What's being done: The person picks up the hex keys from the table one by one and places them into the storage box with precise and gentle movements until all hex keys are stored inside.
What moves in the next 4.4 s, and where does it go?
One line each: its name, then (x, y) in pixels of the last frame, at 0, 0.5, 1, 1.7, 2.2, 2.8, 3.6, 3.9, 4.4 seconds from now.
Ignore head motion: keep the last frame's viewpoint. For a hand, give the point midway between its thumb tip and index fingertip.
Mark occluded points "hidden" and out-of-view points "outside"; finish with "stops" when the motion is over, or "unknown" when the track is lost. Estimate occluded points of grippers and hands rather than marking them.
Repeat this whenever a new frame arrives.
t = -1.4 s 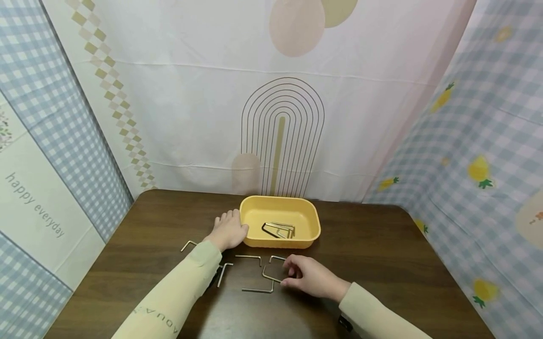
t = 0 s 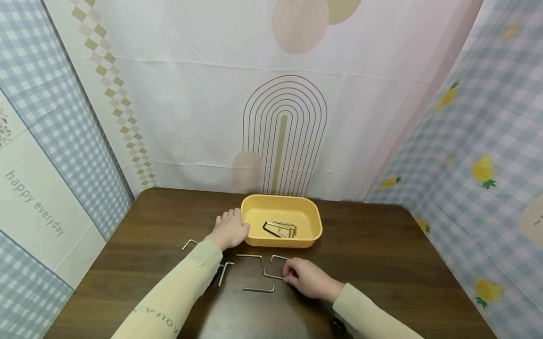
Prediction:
brass-colored hex key: (273, 277) (275, 279) (279, 281) (280, 278) (287, 249) (284, 220) (273, 224) stops
right hand: (287, 278) (290, 278) (294, 276) (292, 274) (301, 248) (294, 222) (285, 227) stops

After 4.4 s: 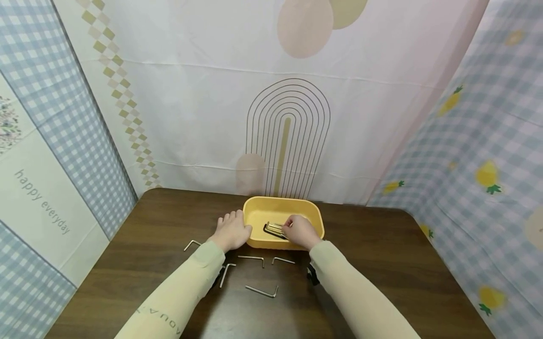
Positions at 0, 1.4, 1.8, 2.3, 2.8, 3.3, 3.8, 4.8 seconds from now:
small silver hex key: (282, 259) (282, 259) (282, 259) (281, 262) (282, 271) (282, 279) (284, 279) (280, 225)
right hand: (286, 229) (291, 261) (289, 262) (291, 265) (291, 275) (292, 278) (293, 278) (289, 228)

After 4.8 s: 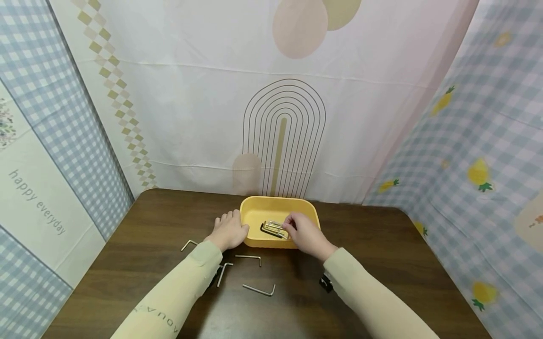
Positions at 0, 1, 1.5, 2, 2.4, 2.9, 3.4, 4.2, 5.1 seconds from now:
small silver hex key: (277, 224) (275, 234) (274, 242) stops
long silver hex key: (260, 291) (260, 291) (260, 291) (260, 291) (260, 291) (260, 291) (260, 291) (259, 292) (268, 276)
left hand: (246, 221) (245, 220) (245, 220) (245, 221) (247, 230) (257, 272) (259, 286) (257, 291) (262, 274)
right hand: (286, 227) (284, 228) (290, 225) (315, 222) (317, 230) (321, 234) (318, 226) stops

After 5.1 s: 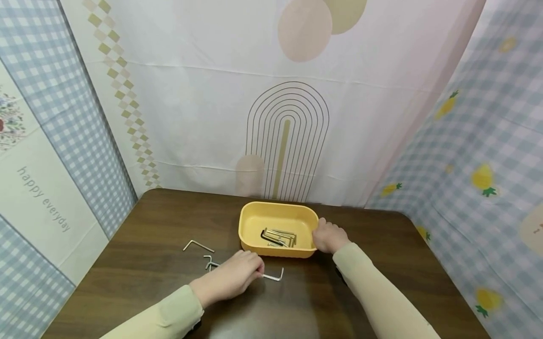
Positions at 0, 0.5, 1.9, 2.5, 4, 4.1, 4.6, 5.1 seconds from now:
long silver hex key: (269, 277) (271, 241) (269, 241) (265, 239) stops
thin brass-colored hex key: (254, 258) (254, 258) (254, 258) (254, 258) (252, 260) (252, 260) (251, 270) (252, 272)
left hand: (263, 274) (266, 242) (263, 238) (264, 233) (244, 263) (244, 263) (243, 269) (245, 269)

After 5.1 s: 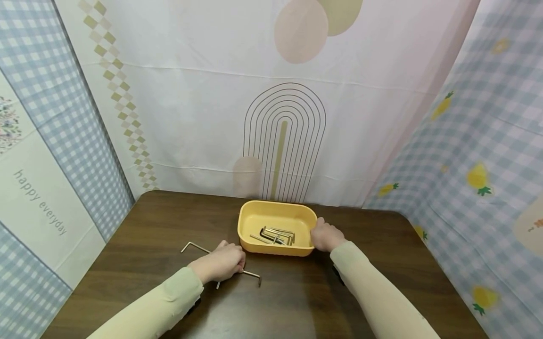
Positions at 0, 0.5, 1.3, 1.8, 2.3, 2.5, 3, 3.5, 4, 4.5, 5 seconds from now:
thin brass-colored hex key: (250, 273) (254, 276) (267, 230) (272, 226) (269, 232) (269, 232) (270, 233) (269, 234) hidden hidden hidden
left hand: (243, 270) (249, 270) (260, 234) (268, 224) (267, 229) (267, 229) (268, 228) (268, 235) (241, 256) (231, 265) (227, 269)

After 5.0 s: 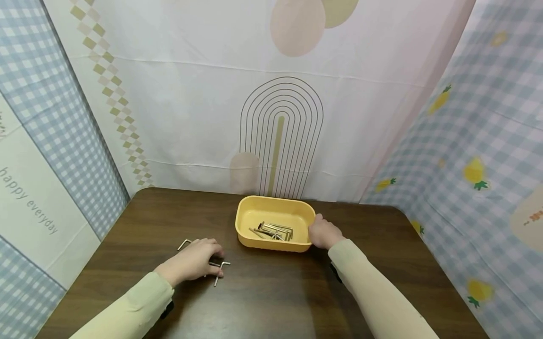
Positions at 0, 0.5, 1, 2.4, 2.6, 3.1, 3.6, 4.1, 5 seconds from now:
silver hex key: (220, 270) (220, 269) (225, 268) (235, 267) (239, 261) (256, 240) (266, 226) (269, 227) (268, 230)
left hand: (225, 266) (223, 268) (227, 267) (230, 268) (236, 265) (257, 241) (266, 227) stops

